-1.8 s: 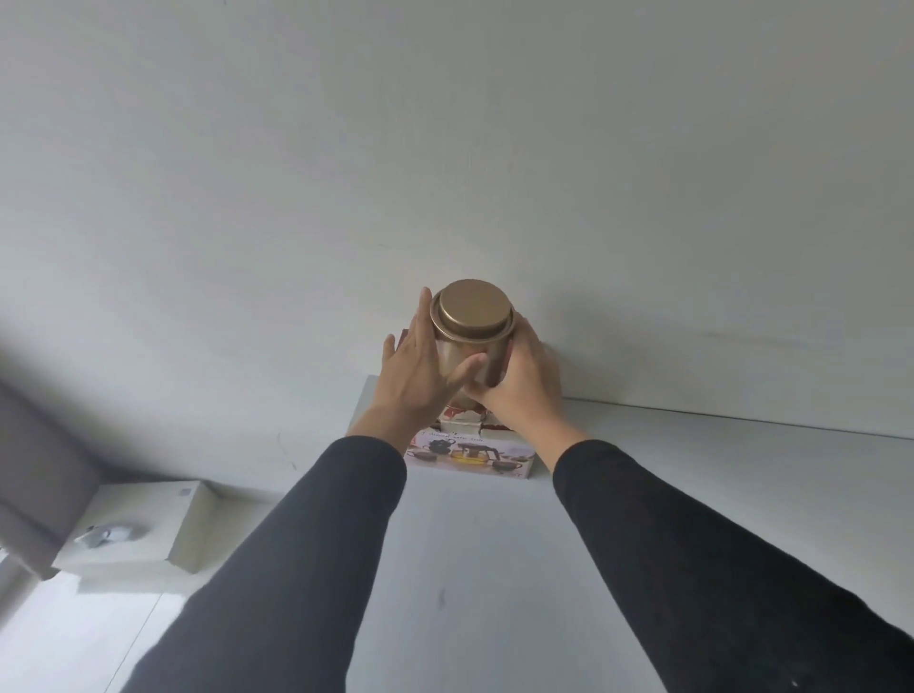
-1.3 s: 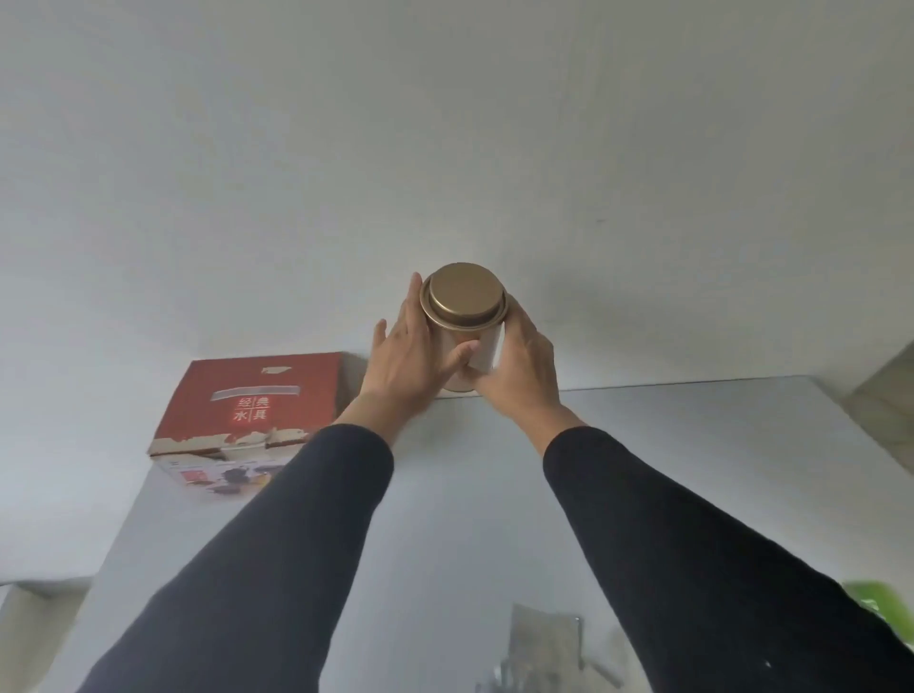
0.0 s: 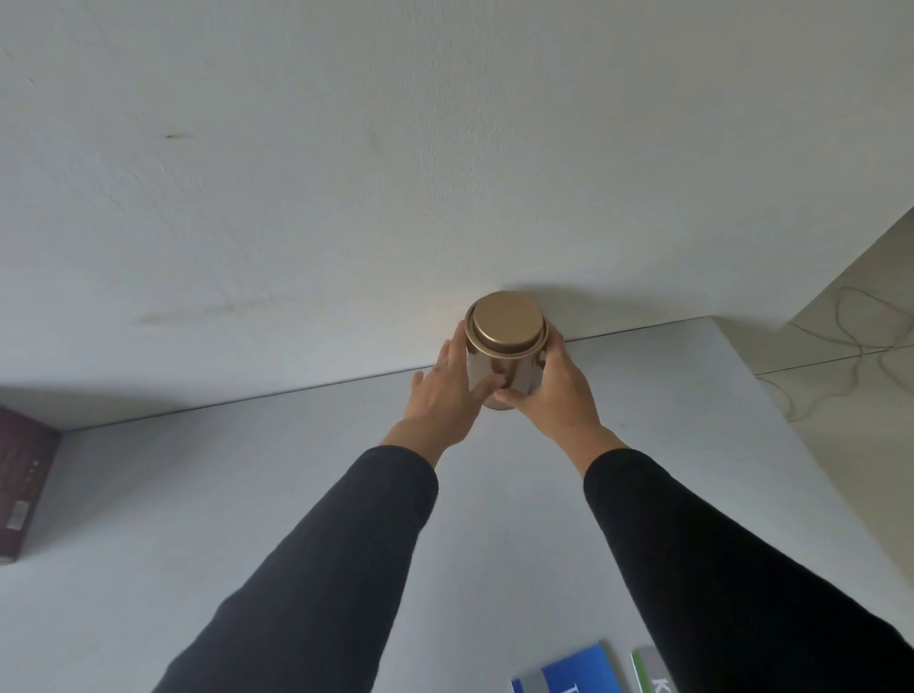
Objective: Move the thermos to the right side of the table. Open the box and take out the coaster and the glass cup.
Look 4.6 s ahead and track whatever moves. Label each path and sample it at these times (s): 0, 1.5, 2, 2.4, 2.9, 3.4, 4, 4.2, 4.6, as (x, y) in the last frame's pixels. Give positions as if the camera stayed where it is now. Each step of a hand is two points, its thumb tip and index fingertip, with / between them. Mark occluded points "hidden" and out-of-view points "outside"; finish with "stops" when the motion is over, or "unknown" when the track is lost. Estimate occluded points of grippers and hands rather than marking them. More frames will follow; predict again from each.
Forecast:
bronze cylindrical thermos: (504, 349) hidden hidden outside stops
red cardboard tea set box: (23, 479) outside outside outside outside outside outside outside outside
left hand: (503, 373)/(466, 315) outside outside outside outside outside outside outside outside
right hand: (491, 392)/(532, 323) outside outside outside outside outside outside outside outside

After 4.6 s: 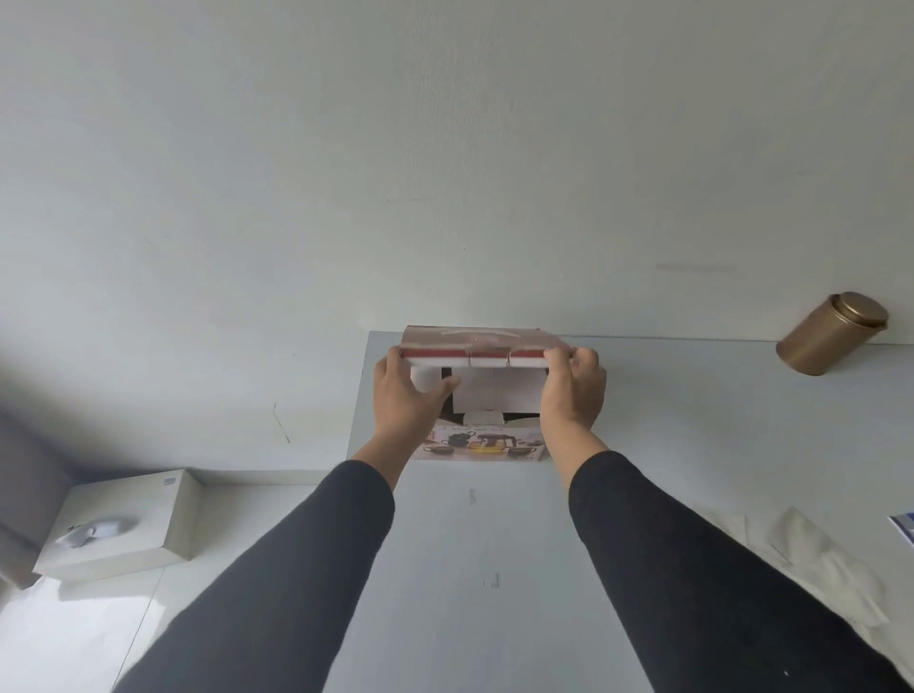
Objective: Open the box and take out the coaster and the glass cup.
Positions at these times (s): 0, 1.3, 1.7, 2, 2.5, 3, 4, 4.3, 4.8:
red cardboard tea set box: (483, 400) (476, 380) (477, 388) (477, 387) (468, 388) stops
round wooden coaster stack: hidden hidden (512, 364) (512, 364) (512, 364) (505, 362) (557, 325) (658, 331) (754, 355)
round wooden coaster: hidden hidden hidden hidden hidden hidden (449, 371) (562, 316) (666, 360)
left hand: (453, 374)/(412, 348) (394, 367)/(406, 332) (413, 395)/(406, 388) (434, 397)/(413, 387) (435, 400)/(426, 390) (447, 412)/(440, 407) (444, 350)/(435, 343) (540, 304)/(535, 310) (645, 359)/(640, 367)
right hand: (553, 352)/(554, 358) (455, 402)/(460, 400) (542, 369)/(552, 342) (563, 400)/(584, 387) (507, 389)/(526, 350) (487, 383)/(521, 334) (530, 348)/(580, 294) (624, 356)/(685, 297) (732, 373)/(774, 331)

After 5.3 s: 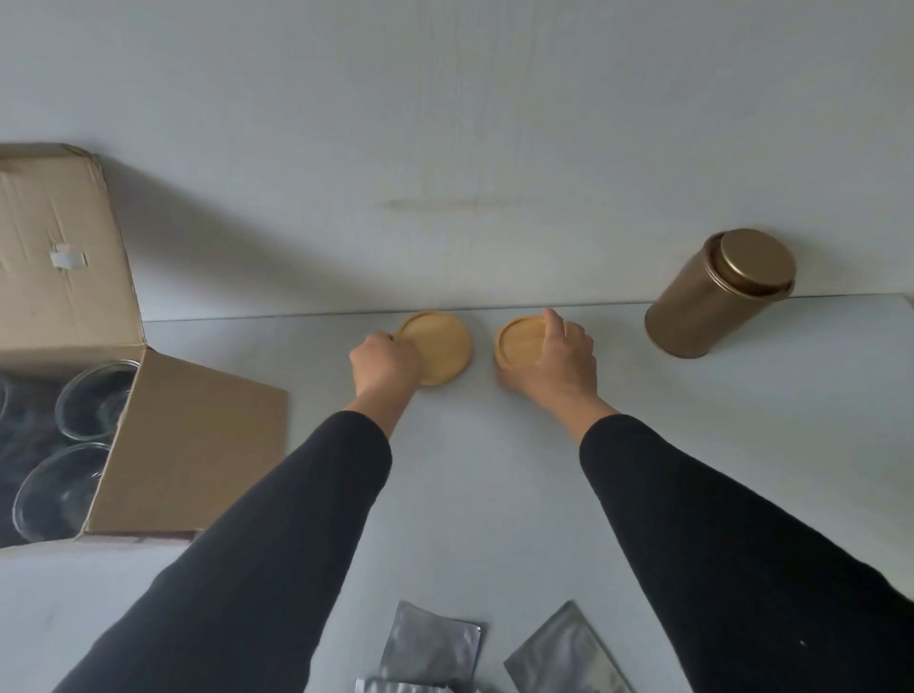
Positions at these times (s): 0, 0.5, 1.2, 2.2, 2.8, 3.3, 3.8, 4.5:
glass cup with black handle: (61, 493) (61, 493) (61, 493) (61, 493) (36, 467) (95, 472) (506, 456) (544, 415)
left hand: (396, 340)/(394, 350) (478, 359)/(405, 308) (378, 352)/(310, 276) outside outside outside (399, 525)/(349, 455) (425, 514)/(363, 441)
right hand: (495, 370)/(549, 307) (496, 359)/(548, 295) (455, 336)/(513, 265) outside/(119, 449) outside/(117, 424) (48, 524)/(134, 422) (455, 480)/(536, 429) (504, 435)/(565, 398)

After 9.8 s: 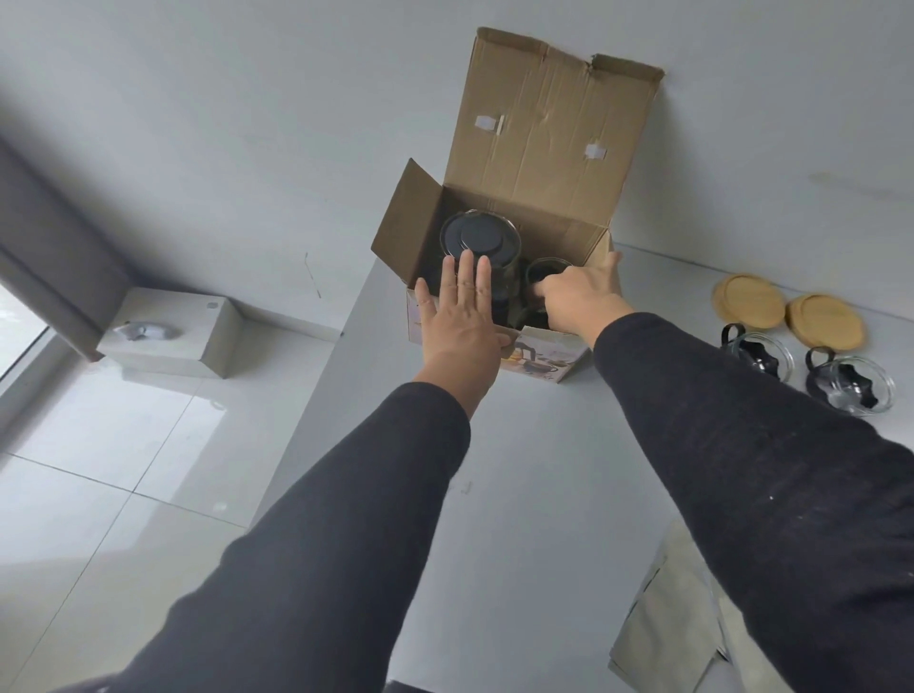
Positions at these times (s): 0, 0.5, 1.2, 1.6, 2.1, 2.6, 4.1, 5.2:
glass cup with black handle: hidden (543, 300) (540, 301) (558, 282) (747, 330) (879, 466) (855, 455) (855, 455)
left hand: (505, 325)/(480, 251) (507, 325)/(481, 250) (502, 328)/(482, 251) (503, 325)/(481, 250) (659, 345)/(638, 266) (727, 475)/(681, 407) (543, 274)/(513, 204) (525, 293)/(489, 219)
right hand: (561, 303)/(536, 295) (563, 275)/(549, 274) (514, 342)/(522, 278) (532, 323)/(546, 251) (695, 343)/(773, 304) (838, 477)/(902, 447) (602, 274)/(616, 243) (527, 281)/(574, 236)

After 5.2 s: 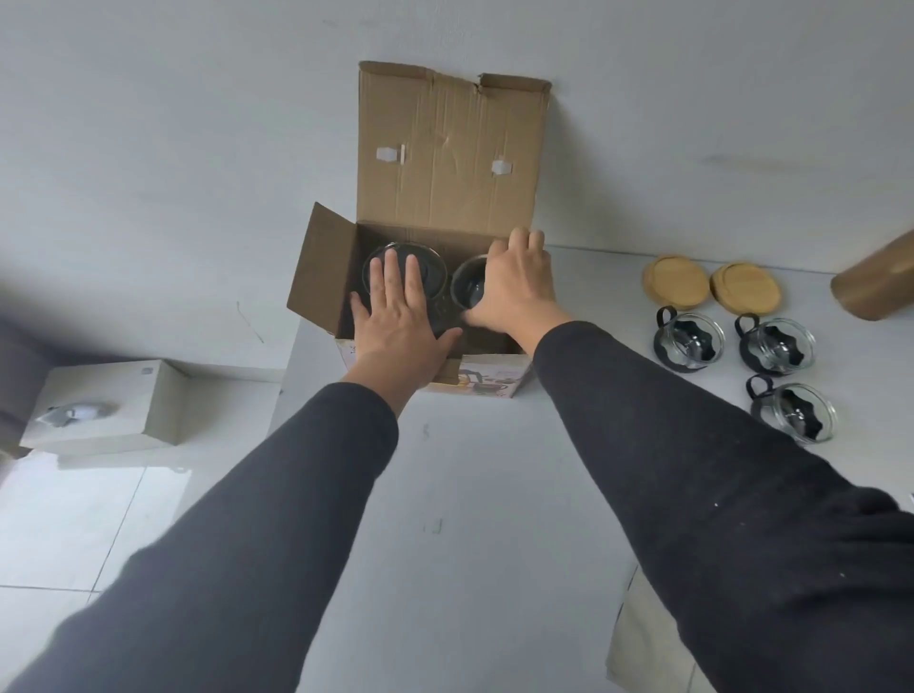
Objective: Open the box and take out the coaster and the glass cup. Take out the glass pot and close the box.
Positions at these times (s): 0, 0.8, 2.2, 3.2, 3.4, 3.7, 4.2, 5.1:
glass cup with black handle: (477, 284) (631, 337) (709, 413) stops
glass pot with black lid: (404, 277) (404, 277) (404, 277) (404, 291) (406, 289) (429, 255) (634, 208) (630, 301)
left hand: (458, 321)/(408, 253) (508, 314)/(468, 260) (541, 342)/(486, 291) (356, 331)/(338, 275) (354, 329)/(339, 275) (350, 328)/(332, 279) (336, 345)/(319, 292) (332, 345)/(314, 310)
right hand: (459, 306)/(497, 253) (583, 345)/(653, 323) (705, 388)/(740, 354) (421, 326)/(442, 334) (426, 310)/(450, 308) (461, 272)/(487, 282) (653, 241)/(679, 247) (643, 329)/(668, 329)

